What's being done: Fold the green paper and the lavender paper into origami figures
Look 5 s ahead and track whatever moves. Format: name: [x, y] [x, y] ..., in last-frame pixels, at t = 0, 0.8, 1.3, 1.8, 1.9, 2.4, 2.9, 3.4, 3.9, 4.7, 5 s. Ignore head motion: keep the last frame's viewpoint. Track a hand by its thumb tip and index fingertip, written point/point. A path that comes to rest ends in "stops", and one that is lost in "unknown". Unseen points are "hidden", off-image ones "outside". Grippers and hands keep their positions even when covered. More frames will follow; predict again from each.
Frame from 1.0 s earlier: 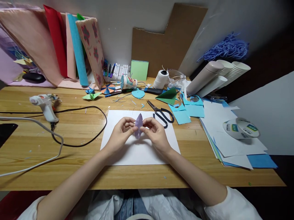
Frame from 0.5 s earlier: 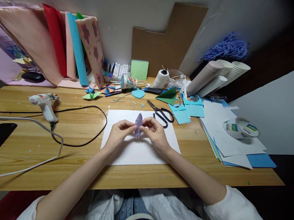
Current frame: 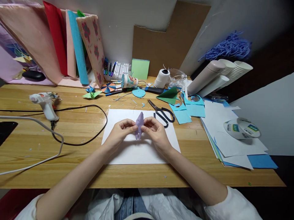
lavender folded origami paper: [140, 125] [140, 123] [141, 125] [140, 125] [140, 125] [140, 123] [140, 124] [140, 126] [140, 126] [137, 132] [136, 133]
left hand: [138, 127]/[137, 127] [139, 131]/[138, 129] [138, 128]/[135, 124] [137, 131]/[137, 129] [137, 131]/[137, 129] [139, 132]/[138, 130] [138, 129]/[139, 130] [137, 128]/[136, 129] [138, 128]/[138, 122] [140, 129]/[134, 134] [139, 129]/[134, 133]
right hand: [141, 127]/[144, 124] [141, 126]/[143, 123] [142, 125]/[143, 123] [141, 127]/[141, 125] [141, 127]/[141, 125] [140, 126]/[142, 124] [141, 125]/[142, 123] [141, 128]/[142, 126] [140, 130]/[144, 126] [139, 133]/[140, 129] [139, 130]/[140, 128]

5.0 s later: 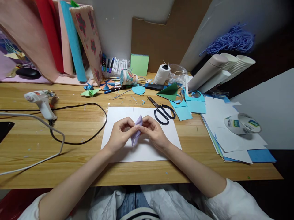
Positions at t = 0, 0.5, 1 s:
lavender folded origami paper: [137, 130] [138, 125] [138, 123]
left hand: [140, 126]/[135, 131] [140, 124]/[136, 125] [139, 125]/[136, 125]

